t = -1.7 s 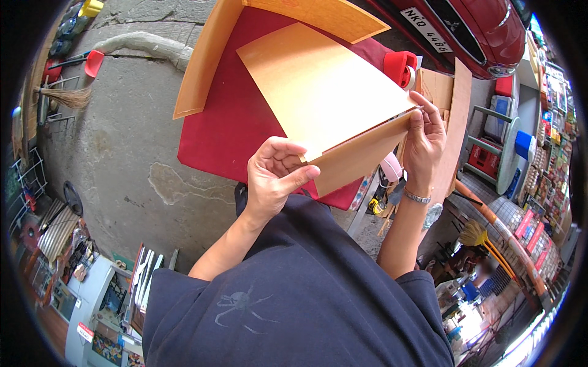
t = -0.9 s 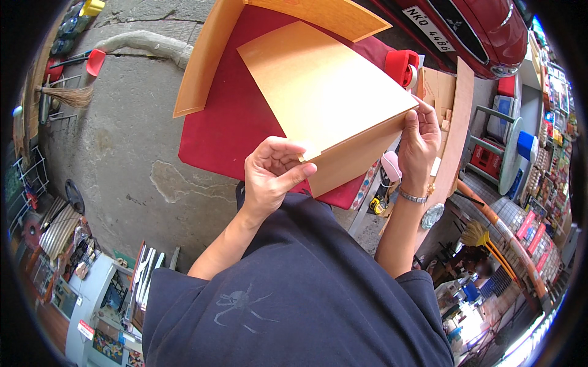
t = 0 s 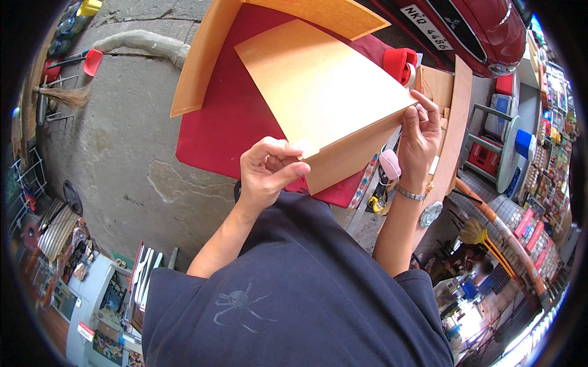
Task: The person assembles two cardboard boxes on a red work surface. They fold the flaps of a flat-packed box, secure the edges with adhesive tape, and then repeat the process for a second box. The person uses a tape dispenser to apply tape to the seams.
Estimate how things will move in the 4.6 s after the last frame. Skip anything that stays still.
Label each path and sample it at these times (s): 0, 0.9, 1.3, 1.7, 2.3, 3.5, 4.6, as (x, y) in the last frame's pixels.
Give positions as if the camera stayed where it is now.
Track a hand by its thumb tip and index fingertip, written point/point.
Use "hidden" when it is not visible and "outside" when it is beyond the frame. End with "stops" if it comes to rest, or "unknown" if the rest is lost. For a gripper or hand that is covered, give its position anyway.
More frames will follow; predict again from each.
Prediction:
tan two-panel board with taped seam: (331, 105) (324, 102) (318, 100) (311, 96) (316, 95) (319, 93) (318, 101)
left hand: (305, 166)/(297, 154) (307, 167)/(299, 153) (308, 167)/(307, 153) (310, 166)/(308, 151) (304, 155)/(296, 130) (303, 145)/(302, 133) (300, 163)/(305, 149)
right hand: (410, 108)/(413, 93) (376, 139)/(358, 158) (320, 147)/(316, 173) (322, 154)/(317, 170) (321, 161)/(316, 170) (317, 161)/(313, 169) (316, 167)/(310, 174)

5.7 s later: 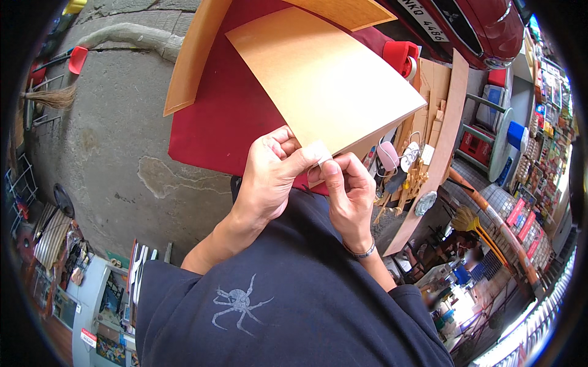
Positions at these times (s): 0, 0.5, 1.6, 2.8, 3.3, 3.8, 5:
tan two-panel board with taped seam: (332, 91) (332, 91) (334, 98) (341, 107) (348, 111) (350, 116) (355, 80)
small piece of masking tape: (320, 152) (318, 151) (310, 151) (293, 142) (291, 146) (300, 152) (336, 135)
left hand: (321, 147)/(320, 132) (318, 146)/(317, 131) (309, 141)/(308, 128) (282, 128)/(297, 120) (293, 136)/(275, 113) (393, 115)/(391, 88) (394, 120)/(391, 104)
right hand: (328, 165)/(320, 172) (325, 162)/(318, 170) (314, 162)/(328, 171) (415, 100)/(400, 94) (404, 99)/(396, 95) (401, 105)/(396, 98) (400, 115)/(401, 114)

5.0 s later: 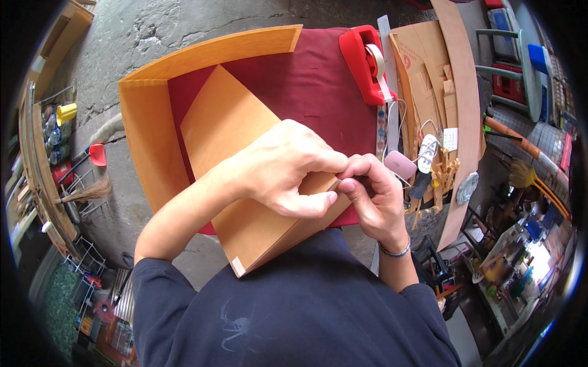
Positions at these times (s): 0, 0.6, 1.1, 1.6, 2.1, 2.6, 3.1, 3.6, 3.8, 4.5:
tan two-panel board with taped seam: (257, 179) (256, 180) (257, 180) (278, 183) (288, 171) (264, 187) (256, 179) (256, 178) (255, 179) (250, 180)
small piece of masking tape: (238, 267) (237, 267) (238, 267) (283, 245) (308, 227) (251, 261) (237, 266) stops
left hand: (326, 198)/(317, 178) (326, 197)/(316, 182) (328, 198)/(321, 180) (358, 186)/(351, 164) (366, 179)/(358, 156) (345, 192)/(340, 172) (332, 193)/(326, 177) (332, 191)/(323, 177) (332, 191)/(322, 178) (336, 192)/(344, 152)
right hand: (340, 180)/(341, 177) (339, 180)/(339, 178) (341, 179)/(343, 178) (380, 160)/(377, 153) (381, 163)/(384, 143) (362, 166)/(362, 166) (346, 176)/(348, 174) (346, 176)/(350, 175) (345, 176)/(349, 175) (345, 179)/(339, 167)

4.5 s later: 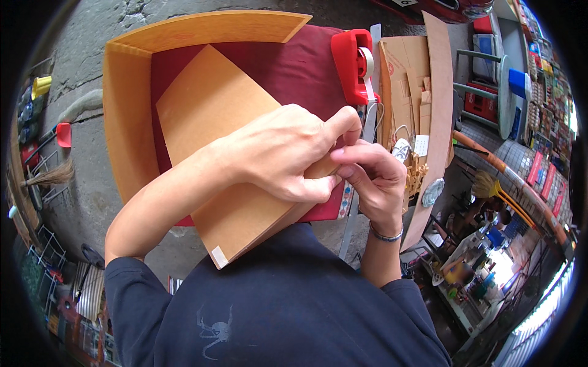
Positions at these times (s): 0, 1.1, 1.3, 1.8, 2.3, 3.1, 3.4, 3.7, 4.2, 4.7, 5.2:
small piece of masking tape: (219, 256) (218, 257) (217, 258) (218, 257) (219, 257) (217, 255) (218, 257) (222, 253) (235, 248) stops
left hand: (331, 177)/(342, 139) (320, 185)/(307, 156) (315, 186)/(309, 155) (314, 185)/(312, 155) (313, 182)/(306, 152) (315, 177)/(306, 146) (315, 179)/(308, 148) (319, 179)/(315, 150) (330, 174)/(313, 150) stops
right hand: (340, 166)/(336, 152) (339, 163)/(335, 162) (340, 164)/(334, 162) (338, 165)/(336, 161) (398, 102)/(390, 102) (381, 106)/(384, 110) (383, 126)/(386, 113) (343, 156)/(376, 153) (337, 152)/(376, 154) (328, 149)/(370, 145) (330, 151)/(354, 147)

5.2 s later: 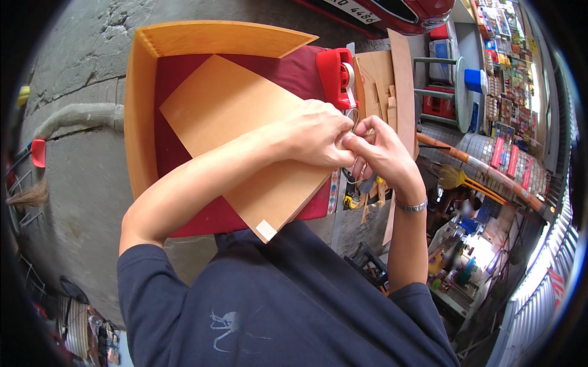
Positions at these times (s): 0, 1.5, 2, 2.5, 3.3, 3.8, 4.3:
tan two-panel board with taped seam: (259, 145) (284, 159) (284, 158) (284, 158) (282, 160) (287, 159) (283, 156)
small piece of masking tape: (266, 230) (297, 223) (298, 220) (299, 220) (294, 222) (300, 224) (293, 230)
small piece of masking tape: (342, 140) (365, 143) (367, 142) (368, 141) (363, 142) stops
left hand: (346, 153)/(331, 138) (345, 147)/(328, 143) (346, 148)/(332, 146) (347, 148)/(345, 142) (352, 146)/(345, 138) (351, 147)/(329, 144) (338, 145)/(327, 141)
right hand: (345, 135)/(357, 135) (347, 149)/(341, 156) (346, 148)/(341, 154) (345, 147)/(339, 150) (337, 148)/(336, 149) (338, 146)/(335, 149) (334, 146)/(332, 144)

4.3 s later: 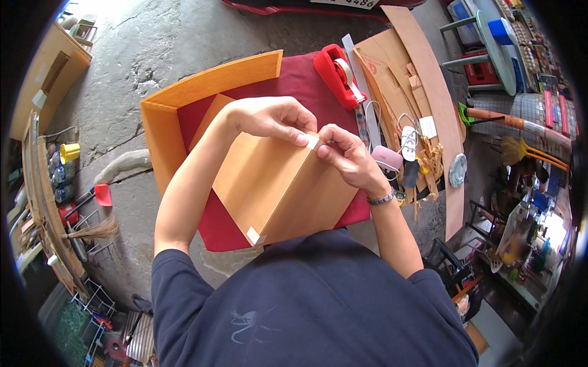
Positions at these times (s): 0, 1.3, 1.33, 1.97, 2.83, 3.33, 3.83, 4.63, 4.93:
left hand: (308, 149)/(307, 147) (192, 273)/(193, 268) (195, 273)/(196, 269) (222, 282)/(226, 279) outside unknown
right hand: (317, 150)/(317, 149) (371, 200)/(370, 200) (369, 204)/(368, 204) (348, 238)/(347, 238) (366, 198)/(366, 198) (363, 170)/(362, 170) (362, 154)/(361, 158) (384, 116)/(381, 115) (353, 84)/(350, 86)

